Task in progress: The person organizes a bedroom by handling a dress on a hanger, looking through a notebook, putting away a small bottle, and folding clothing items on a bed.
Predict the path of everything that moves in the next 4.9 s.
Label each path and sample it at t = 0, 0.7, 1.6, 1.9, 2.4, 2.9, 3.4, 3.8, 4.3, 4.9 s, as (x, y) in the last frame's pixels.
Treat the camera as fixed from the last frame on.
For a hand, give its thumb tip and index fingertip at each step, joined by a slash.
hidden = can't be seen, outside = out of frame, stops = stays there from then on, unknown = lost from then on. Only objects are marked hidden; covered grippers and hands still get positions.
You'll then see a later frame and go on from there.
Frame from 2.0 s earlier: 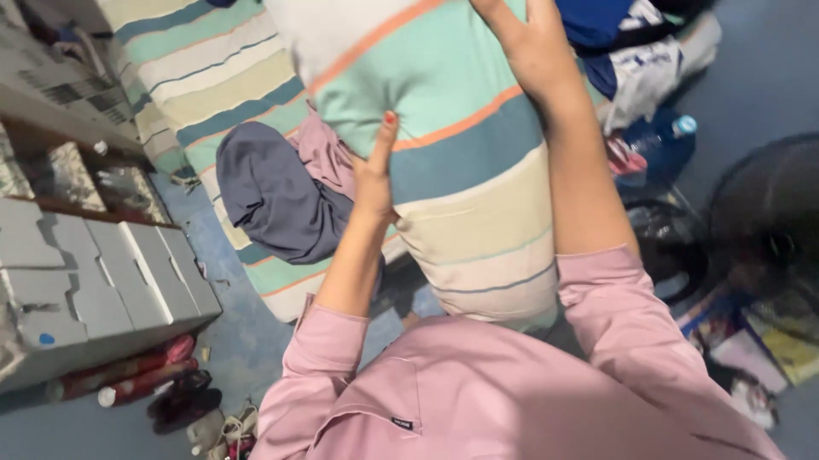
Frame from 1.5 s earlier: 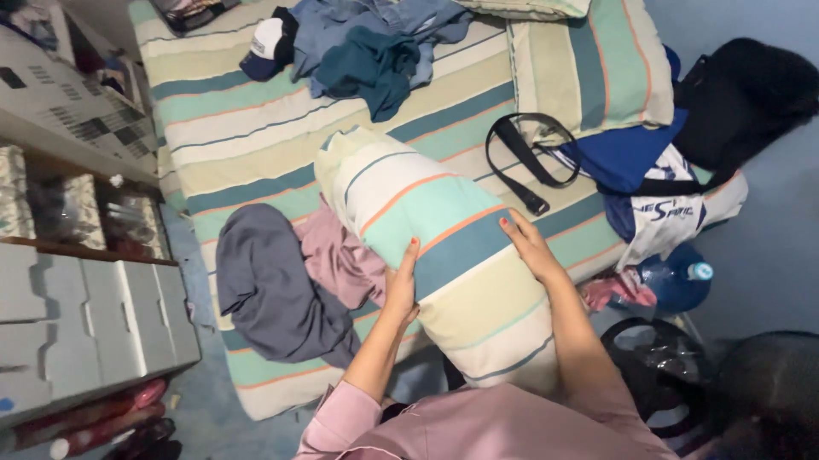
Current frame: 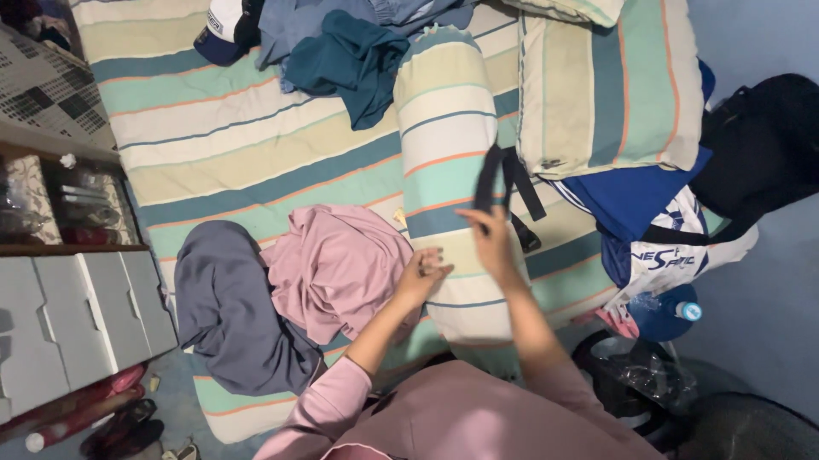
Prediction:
black belt: (502, 185) (344, 329) (386, 372) outside (303, 452) outside outside outside outside outside
left hand: (446, 272)/(439, 253) (346, 283)/(420, 270) (364, 458)/(373, 431) (298, 451)/(220, 435) (261, 451)/(269, 427) outside outside outside outside outside
right hand: (470, 220)/(461, 214) (355, 279)/(319, 279) (401, 264)/(387, 258) (313, 453)/(302, 438) outside outside outside outside outside outside

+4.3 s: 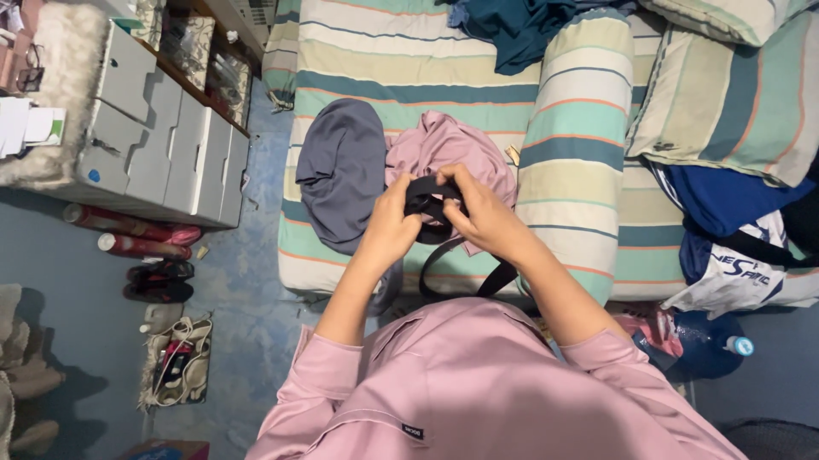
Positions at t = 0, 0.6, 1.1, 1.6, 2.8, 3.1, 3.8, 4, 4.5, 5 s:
black belt: (433, 211) (452, 228) (454, 184) (456, 174) (450, 174) (476, 197) (484, 216) (496, 206) (484, 158) (484, 192)
left hand: (412, 212)/(417, 189) (445, 210)/(451, 205) (426, 172)/(440, 165) (443, 184)/(449, 162) (442, 180)/(460, 161) (469, 200)/(475, 174) (477, 205)/(484, 197) (483, 192)/(490, 188) (465, 164)/(466, 152) (453, 166)/(466, 169)
right hand: (443, 203)/(441, 181) (459, 191)/(440, 180) (479, 151)/(469, 137) (478, 165)/(468, 140) (474, 177)/(468, 145) (487, 175)/(472, 157) (504, 171)/(513, 158) (520, 133)/(524, 135) (525, 156)/(506, 126) (480, 174)/(469, 157)

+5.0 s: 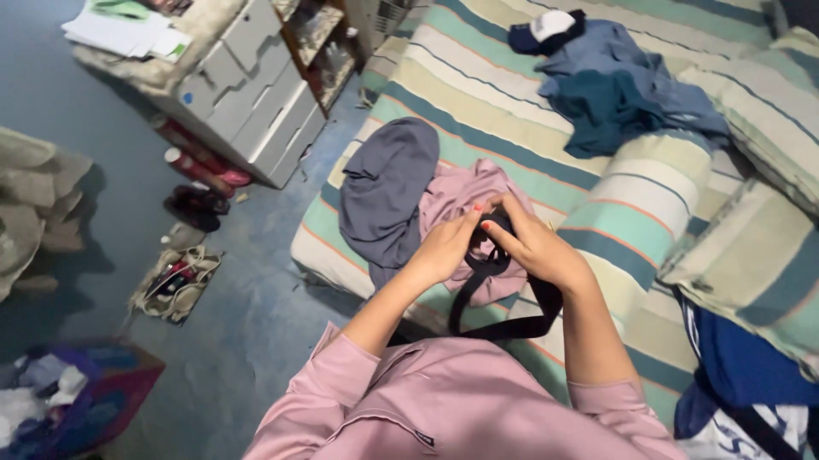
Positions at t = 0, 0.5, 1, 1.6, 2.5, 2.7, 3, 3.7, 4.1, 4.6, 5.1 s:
black belt: (486, 245) (363, 191) (224, 156) (152, 145) (174, 163) (170, 153) (191, 146) (175, 163) (163, 175) (174, 150) (254, 208)
left hand: (470, 210)/(484, 219) (351, 171)/(366, 173) (204, 177)/(231, 161) (129, 138)/(163, 140) (168, 150)/(172, 157) (140, 136)/(169, 134) (158, 147)/(192, 144) (170, 147)/(188, 158) (153, 157)/(177, 161) (141, 156)/(185, 156) (232, 183)/(256, 186)
right hand: (486, 226)/(485, 208) (366, 181)/(367, 159) (229, 152)/(214, 118) (149, 142)/(158, 116) (186, 167)/(193, 150) (192, 164)/(188, 132) (192, 152)/(202, 126) (161, 168)/(177, 143) (150, 180)/(158, 143) (172, 164)/(184, 142) (244, 186)/(254, 179)

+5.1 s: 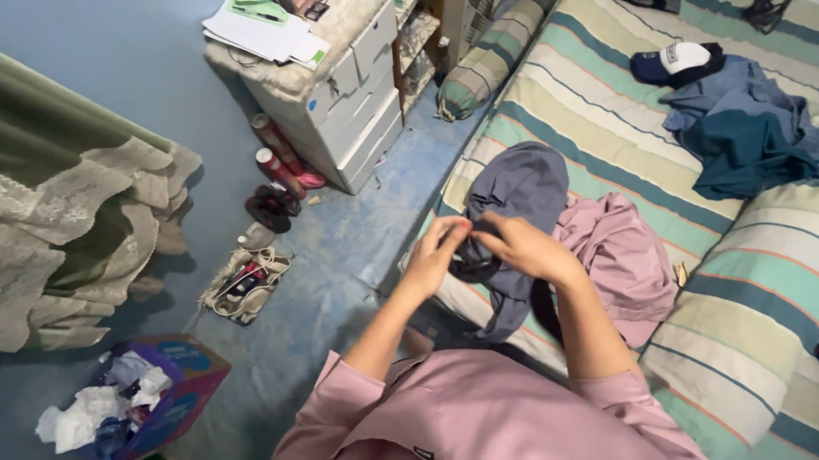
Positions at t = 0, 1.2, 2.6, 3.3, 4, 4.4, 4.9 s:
black belt: (475, 253) (571, 264) (550, 235) (385, 210) (268, 229) (226, 216) (269, 138)
left hand: (457, 226)/(460, 225) (591, 229)/(574, 238) (523, 227)/(535, 217) (335, 190)/(366, 205) (212, 214)/(224, 211) (147, 211)/(177, 199) (228, 135)/(234, 136)
right hand: (478, 232)/(478, 223) (601, 237)/(598, 225) (606, 232)/(591, 203) (421, 180)/(408, 183) (278, 213)/(267, 207) (235, 208)/(229, 189) (239, 104)/(244, 87)

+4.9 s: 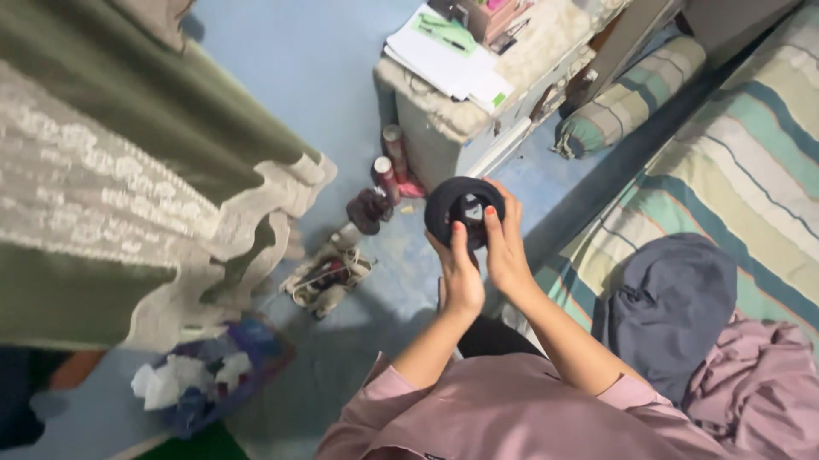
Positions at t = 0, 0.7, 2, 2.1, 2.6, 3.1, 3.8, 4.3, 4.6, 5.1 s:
black belt: (465, 212) (460, 109) (424, 28) (426, 27) (425, 25) (425, 25) hidden hidden hidden hidden
left hand: (453, 227)/(442, 213) (463, 111)/(446, 107) (425, 63)/(415, 68) (420, 68)/(412, 72) (415, 47)/(418, 47) (522, 62)/(528, 69) (678, 187)/(679, 197) (708, 208)/(711, 197) (705, 249)/(709, 247) (720, 266)/(718, 276)
right hand: (490, 209)/(490, 183) (470, 92)/(470, 90) (433, 1)/outside (438, 6)/outside (456, 45)/(470, 16) (552, 55)/(569, 46) (694, 191)/(718, 189) (751, 268)/(760, 266) (715, 292)/(719, 287) (713, 284)/(712, 285)

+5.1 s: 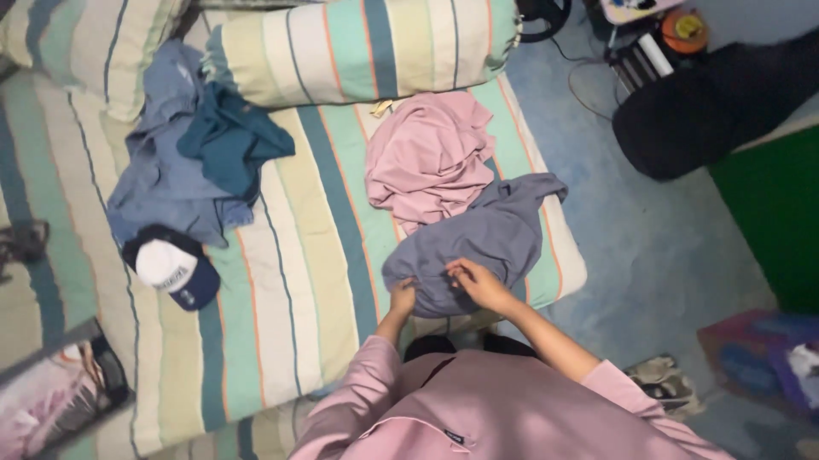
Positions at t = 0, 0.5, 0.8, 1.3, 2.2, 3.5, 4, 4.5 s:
grey-purple garment: (471, 249) (512, 229) (438, 223) (473, 231) (514, 238) (493, 264) (507, 260) (561, 249)
left hand: (418, 277)/(416, 266) (494, 234)/(490, 219) (347, 186)/(349, 163) (383, 218)/(285, 182) (424, 216)/(435, 206) (466, 271)/(470, 235) (499, 227)/(512, 221) (579, 198)/(561, 174)
right hand: (456, 272)/(449, 269) (485, 286)/(493, 247) (521, 232)/(515, 212) (605, 230)/(642, 165) (648, 182)/(616, 154) (535, 211)/(519, 202) (489, 313)/(513, 234) (559, 330)/(563, 312)

